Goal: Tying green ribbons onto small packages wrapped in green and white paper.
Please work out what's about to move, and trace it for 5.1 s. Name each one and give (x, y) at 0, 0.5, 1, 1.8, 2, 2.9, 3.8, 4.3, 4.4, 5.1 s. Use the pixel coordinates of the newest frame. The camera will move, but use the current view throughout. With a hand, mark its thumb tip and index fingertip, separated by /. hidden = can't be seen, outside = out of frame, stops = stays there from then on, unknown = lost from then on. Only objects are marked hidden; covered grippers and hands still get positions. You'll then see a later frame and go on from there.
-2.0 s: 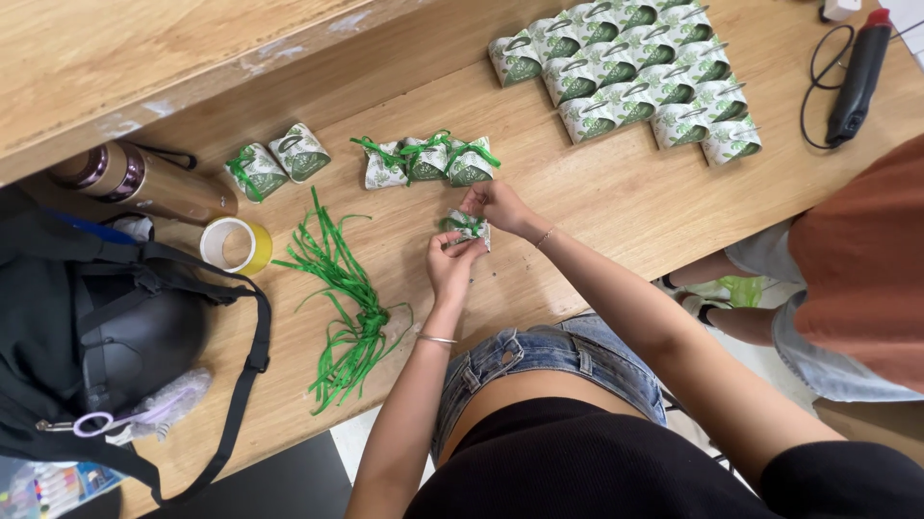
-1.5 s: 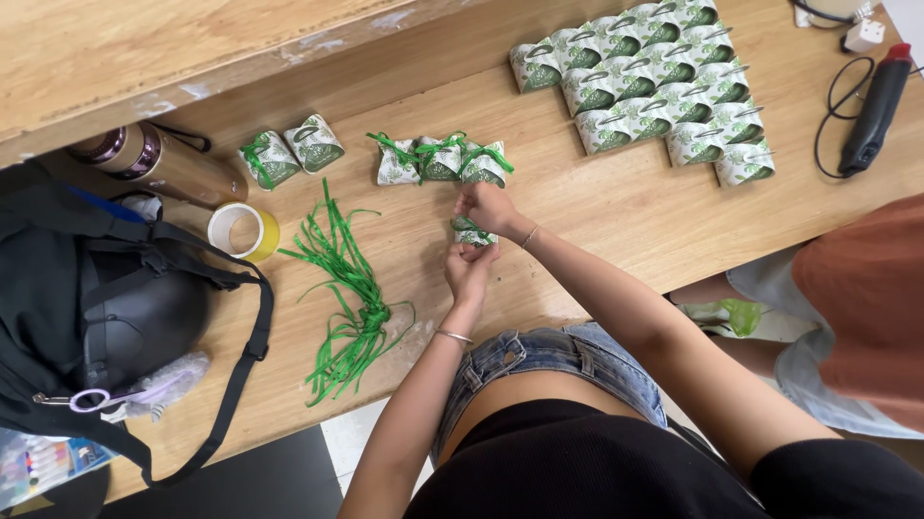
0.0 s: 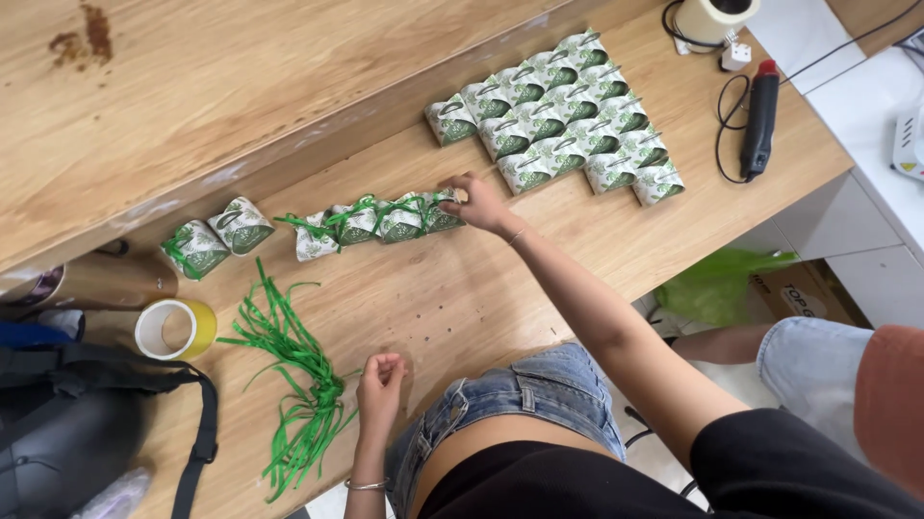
green and white paper package: (523, 170) (528, 169) (462, 247) (441, 263) (441, 263) (470, 277) (456, 278) (453, 287) stops
green ribbon strand: hidden hidden hidden (311, 335) (378, 296) (486, 314) (476, 316) (439, 274) (436, 274) (462, 262)
left hand: (400, 362)/(396, 359) (396, 362)/(389, 355) (365, 366)/(355, 359) (327, 319)/(321, 318) (379, 312)/(380, 310) (468, 272)/(461, 266) (440, 265)/(441, 270) (369, 255)/(365, 249) (391, 254)/(381, 245) (451, 258)/(451, 253)
right hand: (444, 207)/(446, 192) (537, 163)/(537, 158) (474, 236)/(476, 233) (411, 287)/(409, 278) (384, 293)/(373, 275) (492, 270)/(489, 270) (469, 284)/(463, 279) (480, 261)/(469, 262) (478, 261)/(466, 261) (468, 246)/(468, 246)

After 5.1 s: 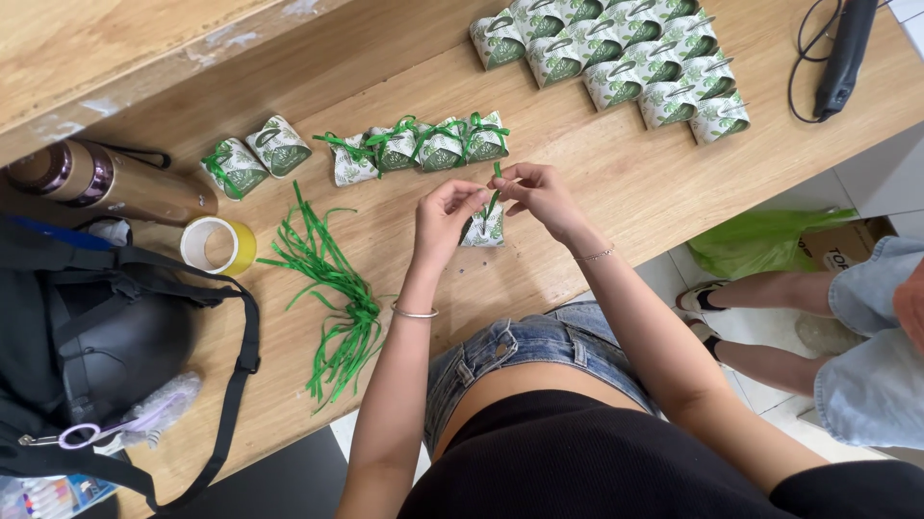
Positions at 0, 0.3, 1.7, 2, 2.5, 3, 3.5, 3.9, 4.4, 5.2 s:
green ribbon strand: (492, 199) (489, 210) (483, 205) (485, 198) (478, 217) (474, 210) (473, 207) (477, 214) stops
left hand: (482, 193)/(481, 189) (489, 190)/(489, 185) (477, 197)/(472, 190) (463, 197)/(452, 192) (402, 217)/(397, 219) (395, 219)/(395, 225) (467, 211)/(470, 196) (472, 209)/(465, 207) (463, 215)/(459, 215) (474, 211)/(480, 206)
right hand: (499, 181)/(499, 183) (491, 192)/(492, 197) (486, 203)/(490, 202) (512, 187)/(512, 195) (556, 208)/(561, 215) (551, 194)/(562, 196) (480, 214)/(483, 206) (485, 214)/(490, 209) (493, 214)/(494, 211) (488, 208)/(483, 213)

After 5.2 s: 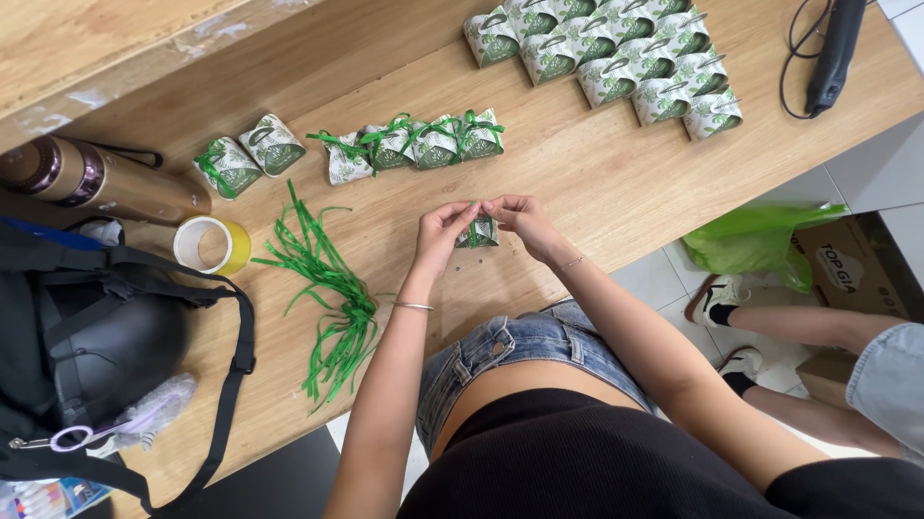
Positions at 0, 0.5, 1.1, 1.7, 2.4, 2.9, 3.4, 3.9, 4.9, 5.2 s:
green and white paper package: (478, 229) (480, 230) (480, 234) (477, 236) (477, 236) (477, 233) (477, 229) (475, 227) (475, 228) (538, 190)
green ribbon strand: (478, 215) (474, 213) (476, 212) (475, 214) (472, 221) (474, 232) (479, 229) (478, 216) (477, 219) (537, 172)
left hand: (473, 211)/(479, 207) (473, 213)/(472, 206) (476, 216)/(470, 212) (477, 215)/(467, 211) (473, 218)/(468, 212) (468, 221)/(468, 220) (471, 220)/(477, 221) (458, 213)/(456, 208) (425, 252)/(428, 255) (389, 291)/(392, 293)
right hand: (488, 209)/(482, 213) (488, 201)/(484, 206) (485, 210)/(479, 204) (479, 217)/(482, 206) (481, 218)/(477, 214) (482, 217)/(477, 203) (480, 226)/(488, 224) (496, 219)/(500, 220) (488, 229)/(487, 218) (547, 182)/(550, 175)

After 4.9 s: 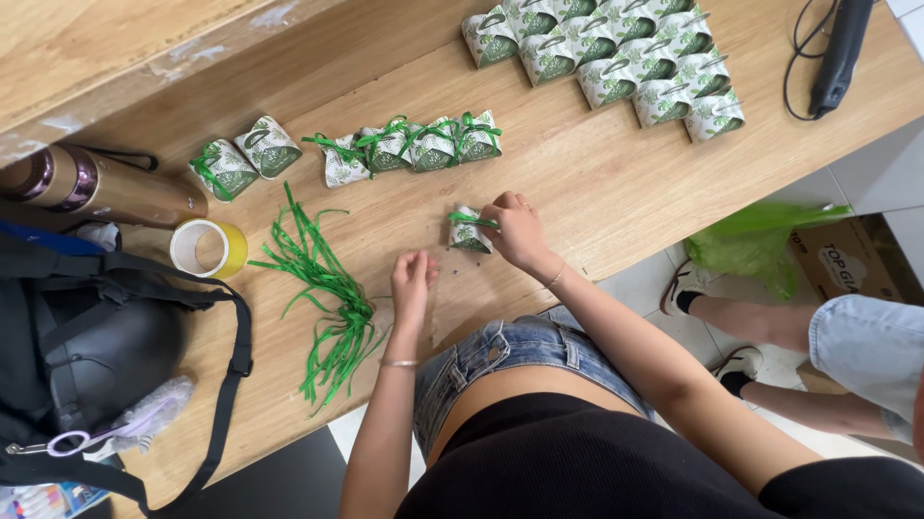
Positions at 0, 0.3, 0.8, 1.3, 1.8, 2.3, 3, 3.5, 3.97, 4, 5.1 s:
green and white paper package: (471, 231) (534, 192) (515, 136) (503, 125) stops
green and white paper package: (546, 59) (546, 59) (546, 59) (552, 54) (552, 81) (471, 216) (460, 222) (453, 227) (462, 233) stops
green ribbon strand: (472, 221) (534, 173) (510, 121) (501, 111) stops
green ribbon strand: hidden hidden hidden hidden hidden (331, 272) (366, 279) (494, 244) (480, 283) (480, 283) (468, 238)
left hand: (421, 254)/(424, 256) (385, 293)/(388, 294) (396, 286)/(400, 289) (393, 295)/(397, 297) (395, 285)/(385, 283) (351, 261)/(329, 275) (441, 231)/(434, 234) (492, 263)/(482, 268) (460, 237)/(455, 231) (462, 239)/(457, 233) (389, 207)/(393, 210)
right hand: (484, 231)/(483, 220) (543, 183)/(547, 175) (517, 127)/(522, 120) (549, 49)/(554, 22) (568, 73)/(568, 65) (478, 211)/(472, 209) (433, 216)/(426, 205) (500, 206)/(492, 199) (479, 233)/(480, 234) (476, 235)/(478, 235) (484, 243)/(482, 239)

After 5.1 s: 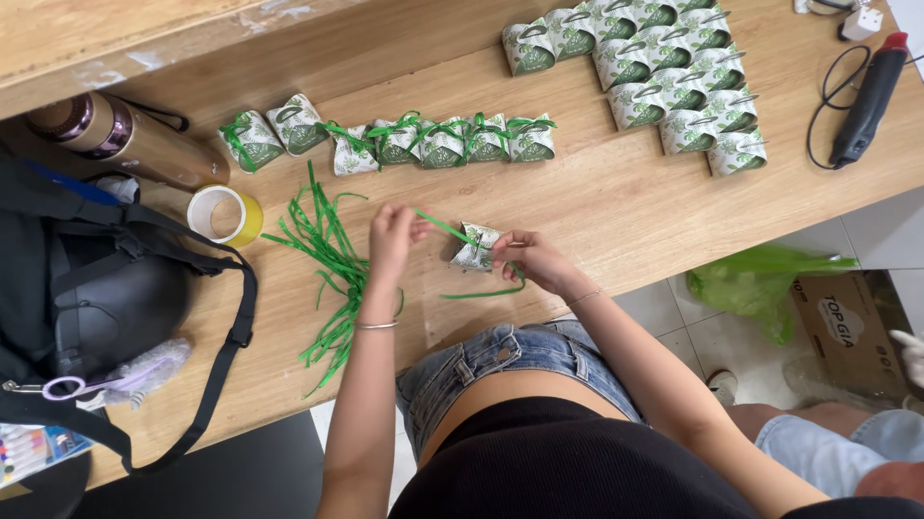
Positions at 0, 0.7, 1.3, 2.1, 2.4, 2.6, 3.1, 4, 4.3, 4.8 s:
green ribbon strand: (484, 248) (488, 226) (491, 200) (482, 201) (471, 205) (469, 211) (469, 225) (463, 222) stops
left hand: (410, 208)/(413, 210) (474, 210)/(468, 194) (474, 196)/(475, 190) (481, 194)/(478, 183) (479, 210)/(466, 189) (483, 217)/(469, 194) (466, 211)/(450, 204) (406, 222)/(390, 223) (366, 231)/(355, 235) (345, 242)/(337, 251)
right hand: (498, 255)/(497, 251) (512, 218)/(496, 202) (511, 184)/(499, 191) (485, 210)/(489, 200) (485, 218)/(476, 203) (485, 219)/(485, 214) (480, 226)/(492, 219) (558, 203)/(564, 215) (576, 211)/(591, 224) (584, 186)/(597, 200)

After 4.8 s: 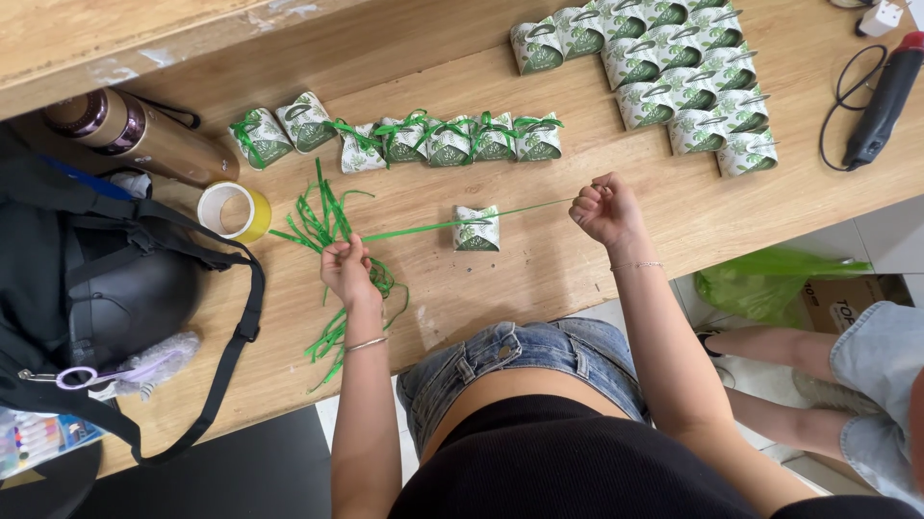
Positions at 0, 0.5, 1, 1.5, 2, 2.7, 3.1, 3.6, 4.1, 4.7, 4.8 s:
green and white paper package: (476, 229) (474, 224) (475, 226) (479, 231) (485, 237) (493, 241) (500, 242) (528, 242) (542, 239) (533, 231) (538, 231)
green ribbon strand: (468, 221) (481, 221) (478, 223) (476, 225) (480, 225) (494, 212) (498, 216) (523, 229) (534, 232) (530, 222) (536, 220)
left hand: (355, 236)/(346, 245) (449, 225)/(432, 204) (458, 228)/(454, 228) (459, 217)/(458, 228) (476, 213)/(482, 208) (494, 218)/(487, 213) (499, 217)/(493, 214) (523, 223)/(522, 218) (534, 217)/(523, 212) (518, 214)/(505, 207) (517, 214)/(507, 209)
right hand: (594, 180)/(607, 194) (522, 205)/(527, 181) (490, 232)/(492, 223) (496, 232)/(507, 232) (502, 213)/(495, 215) (502, 212)/(495, 207) (503, 215)/(496, 209) (525, 223)/(530, 210) (542, 218)/(533, 212) (551, 204)/(548, 190) (552, 207)/(552, 202)

